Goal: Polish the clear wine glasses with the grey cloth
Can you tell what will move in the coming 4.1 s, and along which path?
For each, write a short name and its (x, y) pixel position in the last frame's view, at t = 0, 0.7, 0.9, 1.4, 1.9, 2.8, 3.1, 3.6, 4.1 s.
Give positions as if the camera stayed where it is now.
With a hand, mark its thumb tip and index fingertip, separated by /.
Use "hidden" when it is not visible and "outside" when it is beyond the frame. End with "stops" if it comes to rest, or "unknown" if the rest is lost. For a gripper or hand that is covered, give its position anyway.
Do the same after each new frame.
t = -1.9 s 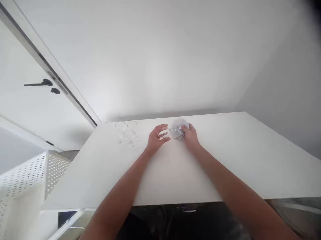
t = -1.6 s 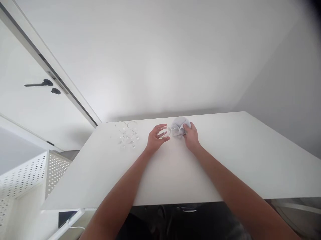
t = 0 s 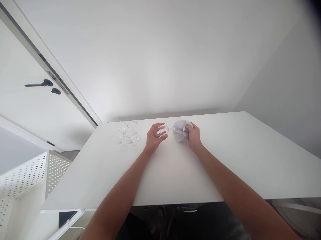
grey cloth: (182, 131) (176, 138) (174, 141) hidden hidden (195, 149) (195, 150) (188, 150) (188, 150)
clear wine glass: (170, 130) (162, 130) (160, 130) (162, 130) (165, 127) (202, 122) stops
left hand: (168, 134)/(164, 125) (166, 133)/(160, 123) (166, 133)/(160, 123) (167, 133)/(161, 123) (167, 132)/(159, 121) (158, 128)/(160, 127) (158, 127)/(160, 129) (142, 125)/(147, 128) (132, 128)/(142, 127)
right hand: (186, 126)/(188, 129) (176, 138)/(169, 135) (174, 141)/(164, 137) (172, 144)/(161, 140) (172, 143)/(163, 139) (192, 136)/(194, 135) (192, 135)/(194, 136) (182, 136)/(181, 137) (181, 136)/(180, 136)

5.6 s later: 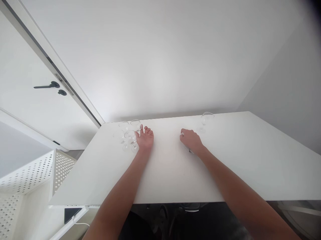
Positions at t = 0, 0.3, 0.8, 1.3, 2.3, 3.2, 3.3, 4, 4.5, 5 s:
grey cloth: (190, 151) (190, 151) (180, 134) (174, 132) (170, 134) (171, 133) stops
clear wine glass: (137, 128) (140, 127) (166, 129) (162, 129) (163, 131) stops
left hand: (136, 131)/(142, 126) (140, 130)/(143, 125) (162, 127)/(166, 125) (159, 126)/(163, 125) (160, 127)/(165, 125) (162, 127)/(165, 127) (163, 128)/(164, 127) (162, 128)/(163, 127) (163, 130)/(161, 126) (163, 128)/(163, 128)
right hand: (184, 136)/(182, 136) (184, 136)/(182, 137) (184, 126)/(184, 125) (174, 132)/(174, 124) (172, 140)/(167, 127) (173, 139)/(166, 128) (173, 138)/(168, 127) (174, 136)/(169, 126) stops

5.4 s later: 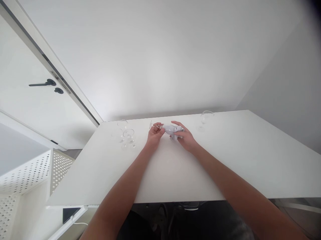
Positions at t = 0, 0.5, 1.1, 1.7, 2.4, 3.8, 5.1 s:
grey cloth: (174, 131) (180, 130) (184, 128) (176, 125) (175, 126) (175, 127) (171, 126)
clear wine glass: (165, 128) (171, 131) (176, 135) (172, 130) (171, 130) (169, 128) (167, 130)
left hand: (163, 129)/(161, 125) (161, 128)/(165, 127) (173, 136)/(177, 138) (171, 133)/(173, 139) (170, 133)/(175, 136) (172, 132)/(171, 134) (169, 130)/(169, 127)
right hand: (174, 133)/(173, 122) (184, 131)/(181, 122) (187, 127)/(187, 123) (183, 123)/(180, 125) (182, 123)/(181, 124) (183, 123)/(179, 125) (174, 131)/(168, 122)

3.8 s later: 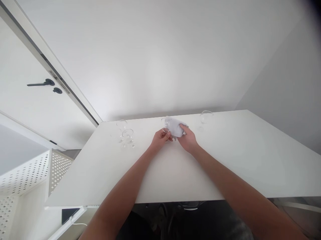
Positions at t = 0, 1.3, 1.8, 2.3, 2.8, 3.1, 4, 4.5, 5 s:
grey cloth: (175, 127) (171, 126) (169, 129) (173, 134) (171, 136) (172, 140) (170, 141) (171, 141) (171, 135)
clear wine glass: (169, 128) (166, 130) (163, 128) stops
left hand: (171, 132)/(171, 134) (169, 130)/(168, 126) (168, 131)/(166, 126) (163, 128)/(163, 124) (168, 131)/(166, 124) (164, 129)/(166, 124) stops
right hand: (182, 123)/(179, 124) (173, 131)/(168, 122) (172, 133)/(167, 124) (179, 124)/(173, 129) (168, 136)/(169, 135) (172, 130)/(168, 136) (169, 131)/(167, 136) (169, 131)/(168, 135) (168, 132)/(172, 135)

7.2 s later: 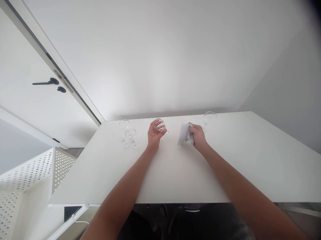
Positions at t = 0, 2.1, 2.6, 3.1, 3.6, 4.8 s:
grey cloth: (186, 134) (182, 134) (143, 140) (160, 144) (180, 131) (173, 122)
clear wine glass: (160, 126) (198, 120) stops
clear wine glass: (131, 137) (131, 137) (131, 137) (141, 134) (167, 131) (164, 128)
left hand: (166, 130)/(160, 121) (165, 128)/(167, 131) unknown
right hand: (187, 130)/(185, 130) (180, 132)/(182, 137) (136, 140)/(132, 131) (147, 138)/(151, 137) (180, 120)/(175, 122) (176, 123)/(178, 125)

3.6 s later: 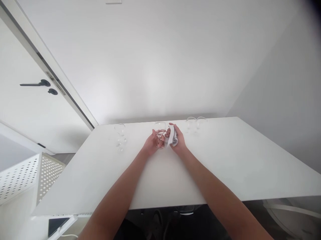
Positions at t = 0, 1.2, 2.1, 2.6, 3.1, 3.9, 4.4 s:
grey cloth: (173, 135) (167, 126) (167, 133) stops
left hand: (153, 128)/(163, 131) (161, 137)/(155, 128) (162, 137)/(158, 130) (151, 131)/(150, 136) (150, 132)/(149, 136) (151, 132)/(150, 136) (154, 132)/(152, 137)

